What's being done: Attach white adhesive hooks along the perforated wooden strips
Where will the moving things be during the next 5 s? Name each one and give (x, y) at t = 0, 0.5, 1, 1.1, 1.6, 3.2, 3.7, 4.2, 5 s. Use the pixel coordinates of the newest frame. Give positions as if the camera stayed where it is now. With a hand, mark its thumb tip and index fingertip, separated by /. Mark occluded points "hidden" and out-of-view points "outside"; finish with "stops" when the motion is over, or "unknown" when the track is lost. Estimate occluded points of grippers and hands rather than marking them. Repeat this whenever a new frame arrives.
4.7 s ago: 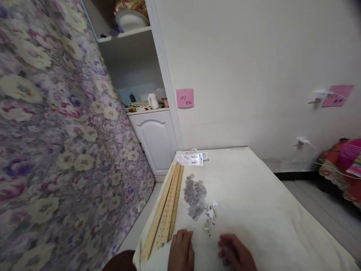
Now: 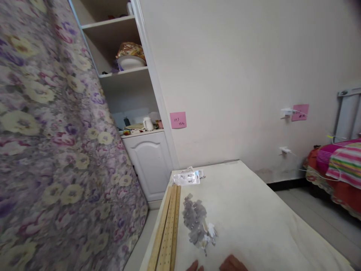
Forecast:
perforated wooden strip: (169, 228) (169, 228) (169, 228) (169, 228) (169, 228) (169, 228) (180, 244) outside (241, 257)

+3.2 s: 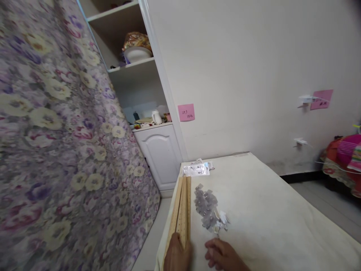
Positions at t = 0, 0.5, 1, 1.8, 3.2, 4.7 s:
perforated wooden strip: (182, 213) (194, 227) (250, 255) (252, 241) (257, 241) (257, 241)
white adhesive hook: hidden hidden hidden hidden (211, 220) (214, 258)
right hand: (206, 250)/(206, 251) (205, 266)/(197, 252) (299, 266)/(286, 266) (297, 247)/(282, 233) (289, 232)/(282, 224) (217, 240)/(221, 248)

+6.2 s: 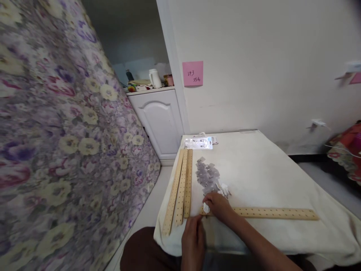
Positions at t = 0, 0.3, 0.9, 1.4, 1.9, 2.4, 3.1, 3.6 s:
white adhesive hook: (206, 209) (206, 209) (206, 209) (206, 208) (206, 208) (206, 210) (206, 209) (199, 200)
left hand: (203, 224)/(205, 219) (203, 223)/(206, 216) (201, 224)/(206, 211) (200, 223)/(207, 210) (200, 223)/(206, 212) (199, 226)/(205, 211) (196, 220)/(196, 211) (196, 221)/(196, 211)
right hand: (208, 201)/(204, 203) (208, 201)/(204, 204) (208, 202)/(205, 204) (208, 202)/(205, 205) (209, 206)/(204, 205) (212, 203)/(206, 199) (257, 216)/(251, 209) (250, 218)/(244, 211)

